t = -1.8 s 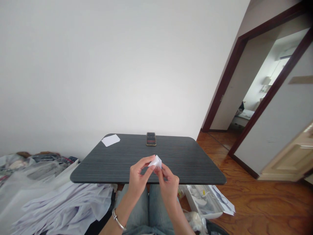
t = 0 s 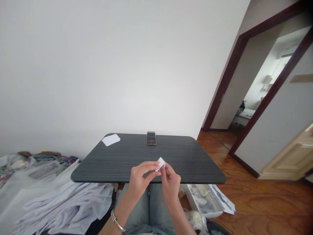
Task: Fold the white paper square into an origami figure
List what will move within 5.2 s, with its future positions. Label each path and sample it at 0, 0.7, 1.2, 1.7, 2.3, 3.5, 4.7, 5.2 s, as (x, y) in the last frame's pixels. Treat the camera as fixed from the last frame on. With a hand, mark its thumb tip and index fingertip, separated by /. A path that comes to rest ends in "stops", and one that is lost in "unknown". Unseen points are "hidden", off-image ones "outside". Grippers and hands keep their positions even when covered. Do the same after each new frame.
folded white origami paper: (160, 164) (160, 164) (159, 164) (158, 165) (155, 171) (154, 168) (150, 164) (153, 163)
left hand: (159, 172)/(161, 169) (160, 175)/(161, 173) (158, 172)/(161, 172) (159, 177)/(163, 172) (153, 166)/(158, 166) (152, 163)/(151, 156) (149, 160)/(149, 157) (147, 156)/(151, 153)
right hand: (163, 167)/(160, 162) (162, 168)/(159, 162) (160, 169)/(157, 165) (159, 169)/(155, 167) (156, 169)/(151, 169) (156, 168)/(158, 167) (154, 169)/(149, 176) (157, 166)/(157, 175)

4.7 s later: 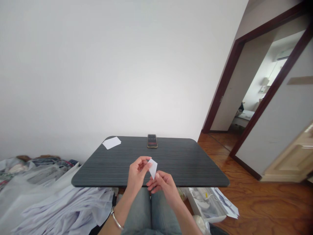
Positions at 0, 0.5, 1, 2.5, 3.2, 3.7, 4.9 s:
folded white origami paper: (153, 168) (155, 166) (154, 169) (155, 172) (157, 172) (157, 174) (158, 177)
left hand: (152, 163)/(151, 160) (150, 159)/(153, 156) (153, 163)/(153, 161) (154, 166)/(155, 164) (156, 166)/(157, 165) (155, 167)/(158, 167) (158, 182)/(159, 171)
right hand: (157, 172)/(151, 180) (159, 169)/(159, 179) (160, 171)/(159, 171) (161, 175)/(157, 167) (162, 175)/(158, 164) (161, 176)/(159, 169) (161, 180)/(158, 170)

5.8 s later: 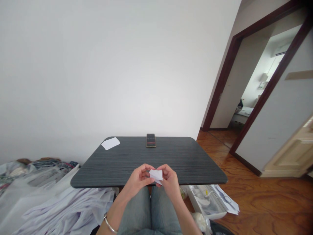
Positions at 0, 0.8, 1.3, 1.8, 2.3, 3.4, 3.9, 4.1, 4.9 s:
left hand: (155, 180)/(155, 171) (152, 175)/(151, 175) (153, 174)/(151, 172) (153, 170)/(149, 168) (151, 168)/(151, 166) (156, 180)/(157, 169) (150, 179)/(157, 167) (150, 178)/(156, 166) (150, 172)/(155, 167)
right hand: (155, 174)/(158, 172) (158, 173)/(157, 173) (158, 176)/(156, 174) (155, 180)/(155, 168) (157, 179)/(155, 168) (158, 171)/(156, 167) (158, 172)/(156, 166) (157, 172)/(155, 167) (153, 175)/(155, 169)

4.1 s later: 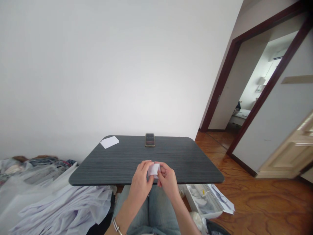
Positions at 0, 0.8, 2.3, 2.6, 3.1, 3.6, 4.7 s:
folded white origami paper: (154, 170) (153, 170) (151, 170) (151, 170) (150, 167) stops
left hand: (149, 175)/(155, 164) (149, 169)/(154, 165) (150, 167)/(153, 165) (151, 166)/(154, 164) (155, 168)/(155, 162) (153, 166)/(151, 158) (152, 166)/(153, 160)
right hand: (156, 169)/(154, 165) (152, 172)/(154, 167) (157, 168)/(153, 174) (155, 170)/(153, 175) (154, 170)/(152, 173) (155, 170)/(152, 169) (156, 173)/(153, 168)

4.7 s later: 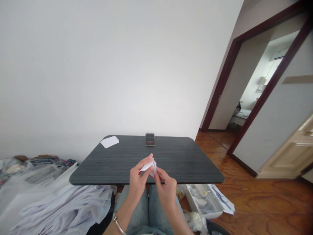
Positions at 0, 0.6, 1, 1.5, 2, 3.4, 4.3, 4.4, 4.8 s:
left hand: (152, 166)/(153, 160) (149, 169)/(154, 159) (145, 169)/(153, 160) (146, 165)/(142, 177) (148, 168)/(143, 178) (144, 169)/(148, 170) (146, 169)/(146, 168) (146, 168)/(147, 170) (143, 169)/(146, 168)

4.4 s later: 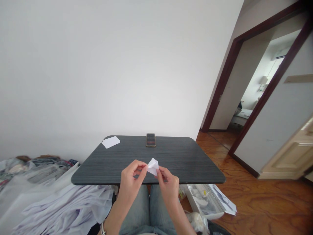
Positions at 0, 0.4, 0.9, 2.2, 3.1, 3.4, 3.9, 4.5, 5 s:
left hand: (147, 168)/(148, 169) (144, 168)/(147, 167) (146, 166)/(148, 166) (152, 169)/(154, 163) (150, 165)/(151, 161) (151, 164)/(151, 157) (150, 163)/(151, 158) (148, 164)/(150, 156) (149, 169)/(154, 157)
right hand: (159, 171)/(155, 169) (158, 170)/(155, 169) (157, 170)/(154, 167) (153, 172)/(153, 170) (154, 170)/(153, 170) (154, 170)/(154, 171) (154, 170)/(154, 172) (157, 168)/(156, 167) (152, 174)/(152, 171)

